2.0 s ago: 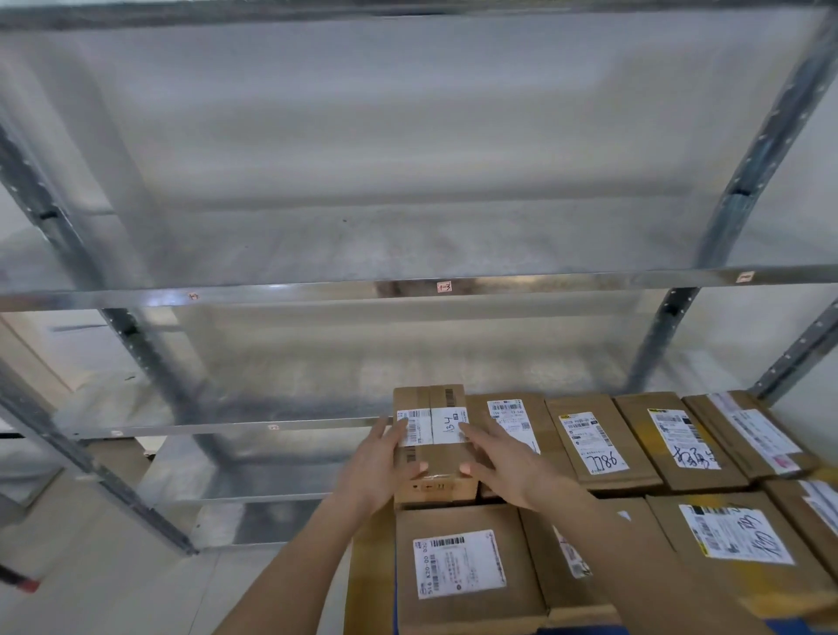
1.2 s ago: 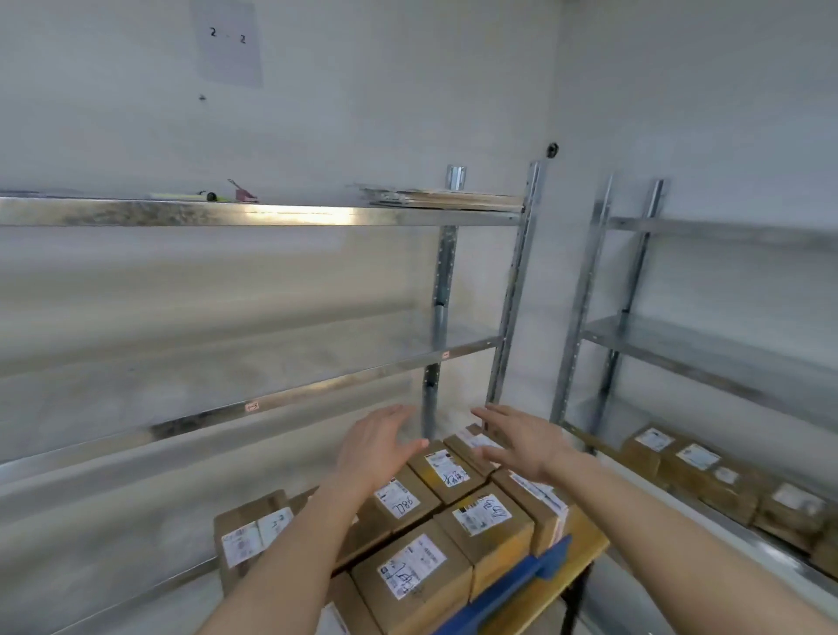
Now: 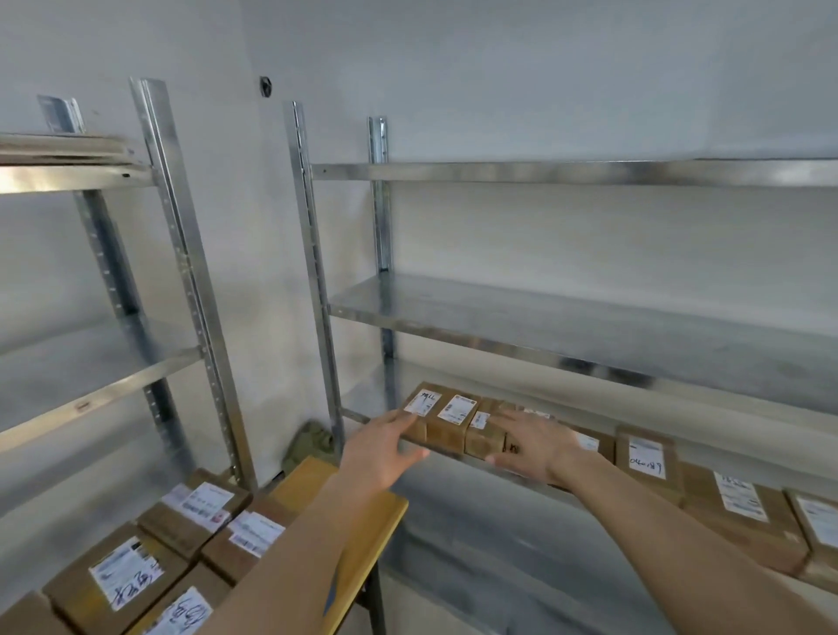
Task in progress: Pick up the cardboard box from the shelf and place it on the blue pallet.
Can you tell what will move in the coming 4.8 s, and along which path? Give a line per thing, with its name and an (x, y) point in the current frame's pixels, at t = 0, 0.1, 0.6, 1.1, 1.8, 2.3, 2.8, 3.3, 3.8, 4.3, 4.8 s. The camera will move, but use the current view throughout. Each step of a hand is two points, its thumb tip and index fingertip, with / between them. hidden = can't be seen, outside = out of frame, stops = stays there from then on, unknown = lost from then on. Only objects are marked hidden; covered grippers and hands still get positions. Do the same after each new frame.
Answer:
narrow cardboard box marked 98LL: (422, 407) (422, 407) (422, 407) (422, 407) (424, 408) (407, 403) (398, 401) (394, 399) (358, 377) (250, 375) outside
left hand: (429, 445)/(416, 407) (423, 434)/(412, 400) (403, 398)/(398, 376) (408, 407)/(402, 393) (416, 423)/(416, 405) (403, 413)/(399, 401) (393, 414)/(387, 400) (388, 417)/(386, 393) (363, 395)/(353, 373) (267, 406)/(230, 378) outside
right hand: (485, 455)/(487, 413) (474, 444)/(476, 407) (429, 403)/(439, 387) (431, 410)/(436, 396) (432, 412)/(436, 396) (416, 409)/(421, 394) (397, 418)/(404, 395) (397, 418)/(402, 391) (371, 395)/(365, 368) (276, 406)/(252, 363) outside

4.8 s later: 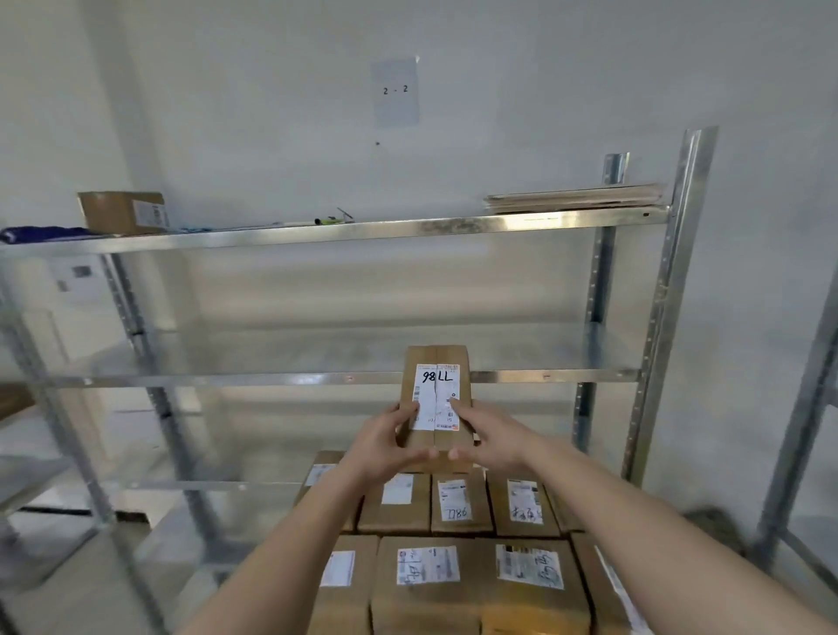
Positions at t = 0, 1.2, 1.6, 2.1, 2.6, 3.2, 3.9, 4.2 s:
narrow cardboard box marked 98LL: (436, 405) (361, 469) (374, 478) (375, 480) (376, 483) (376, 478) stops
left hand: (439, 451)/(420, 400) (358, 504)/(355, 466) (371, 509)/(367, 474) (371, 507)/(367, 475) (372, 513)/(368, 483) (372, 505)/(365, 478) (371, 501)/(363, 475) (354, 494)/(348, 468)
right hand: (448, 451)/(447, 391) (367, 510)/(370, 468) (386, 521)/(381, 485) (385, 518)/(386, 482) (382, 521)/(385, 483) (382, 513)/(387, 477) (381, 509)/(387, 473) (391, 497)/(390, 463)

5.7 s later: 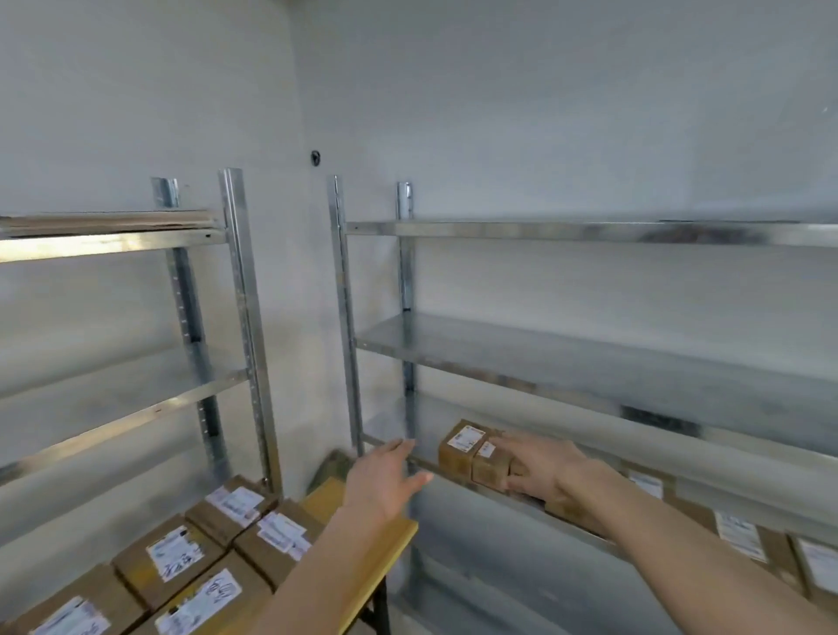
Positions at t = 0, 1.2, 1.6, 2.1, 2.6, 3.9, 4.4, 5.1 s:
cardboard box with yellow-cornered printed label: (462, 446) (462, 446) (462, 446) (464, 444) (456, 439) (334, 407) (159, 460) outside
left hand: (435, 469)/(418, 434) (451, 438)/(444, 422) (454, 446)/(451, 432) (455, 446)/(453, 434) (448, 444)/(448, 431) (345, 427)/(322, 402) (165, 504)/(116, 469) outside
right hand: (502, 478)/(491, 432) (479, 440)/(479, 430) (476, 451)/(476, 437) (471, 451)/(474, 433) (455, 453)/(462, 430) (354, 429)/(338, 389) (186, 495)/(156, 438) outside

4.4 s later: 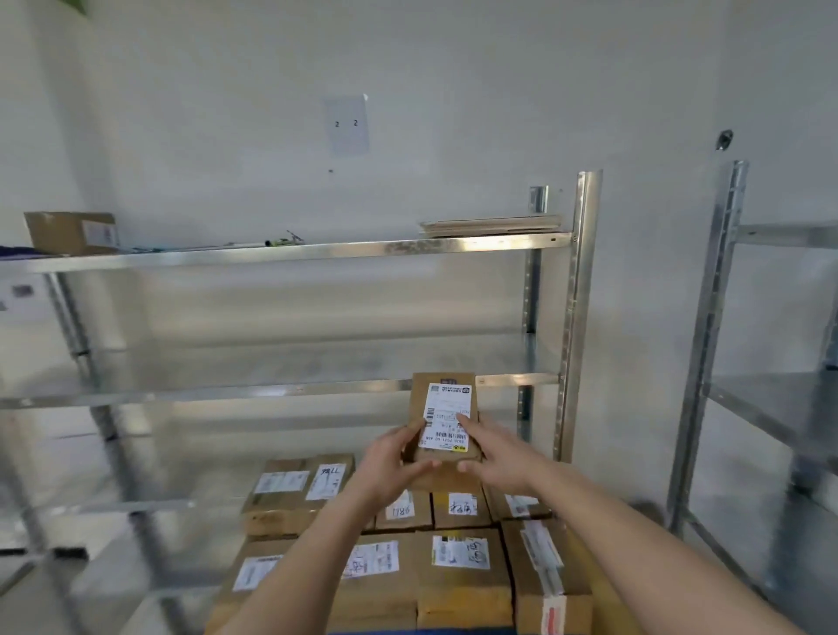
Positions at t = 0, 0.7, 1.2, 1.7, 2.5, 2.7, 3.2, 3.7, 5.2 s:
cardboard box with yellow-cornered printed label: (445, 426) (338, 479) (358, 476) (365, 476) (365, 474) (365, 474) (366, 472) (365, 466) hidden
left hand: (434, 462)/(419, 417) (333, 509)/(329, 468) (354, 496)/(351, 473) (362, 490)/(359, 474) (362, 493)/(355, 471) (362, 489)/(355, 469) (361, 487)/(354, 469) (358, 472)/(350, 466) outside
right hand: (450, 464)/(449, 407) (348, 509)/(356, 459) (365, 500)/(370, 463) (373, 496)/(376, 468) (374, 498)/(375, 468) (375, 496)/(376, 467) (376, 495)/(378, 465) (392, 471)/(390, 448) outside

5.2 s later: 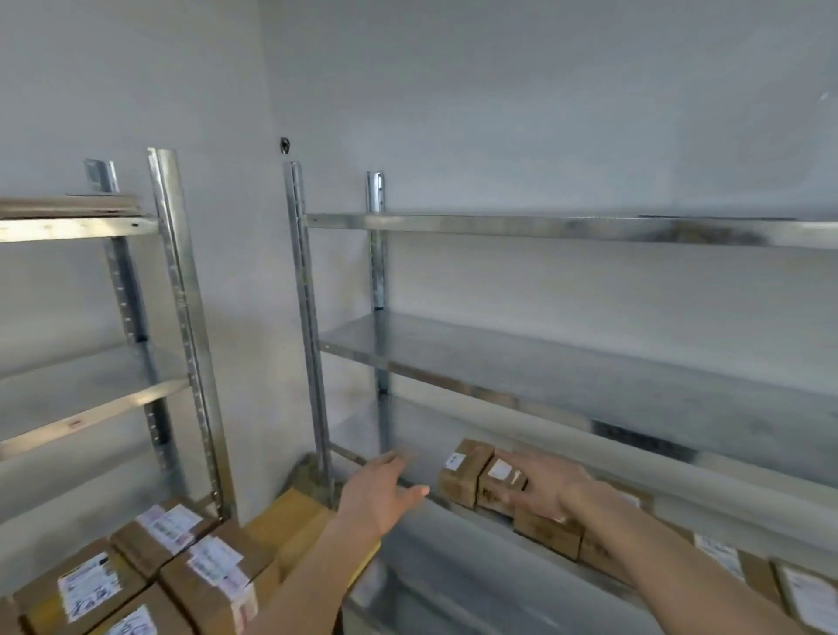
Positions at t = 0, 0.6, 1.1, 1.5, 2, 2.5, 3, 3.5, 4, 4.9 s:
taped cardboard box with small label: (463, 471) (463, 471) (463, 471) (465, 467) (463, 465) (451, 460) (411, 430) (305, 405) (66, 459) outside
left hand: (432, 484)/(416, 448) (455, 467)/(446, 443) (442, 462)/(437, 447) (454, 473)/(452, 454) (447, 473)/(447, 456) (439, 472)/(437, 454) (404, 454)/(398, 430) (313, 446)/(293, 410) (73, 518)/(20, 472) outside
right hand: (507, 492)/(498, 448) (502, 480)/(497, 457) (471, 474)/(476, 458) (468, 478)/(477, 455) (460, 476)/(474, 450) (451, 477)/(458, 449) (418, 456)/(414, 423) (327, 442)/(310, 393) (105, 511)/(79, 436) outside

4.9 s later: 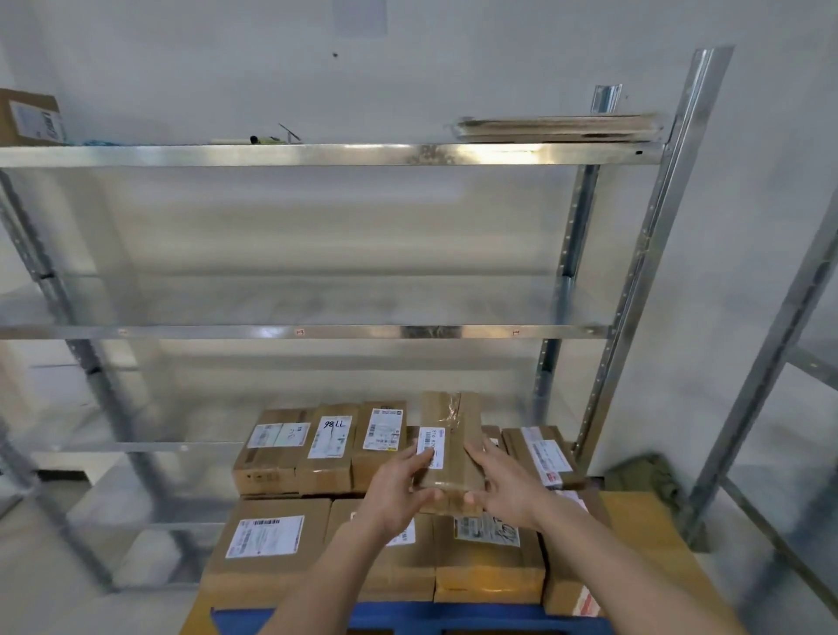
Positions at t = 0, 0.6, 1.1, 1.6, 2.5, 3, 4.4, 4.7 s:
taped cardboard box with small label: (448, 449) (442, 450) (438, 448) (433, 444) (431, 438) (433, 433) hidden hidden
left hand: (440, 496)/(432, 446) (435, 477)/(429, 445) (431, 478)/(429, 448) (424, 472)/(413, 451) (410, 492)/(412, 464) (421, 459)/(422, 434) outside outside
right hand: (469, 500)/(458, 438) (457, 496)/(447, 444) (456, 481)/(450, 443) (448, 476)/(445, 440) (446, 465)/(445, 431) (457, 462)/(454, 424) outside unknown

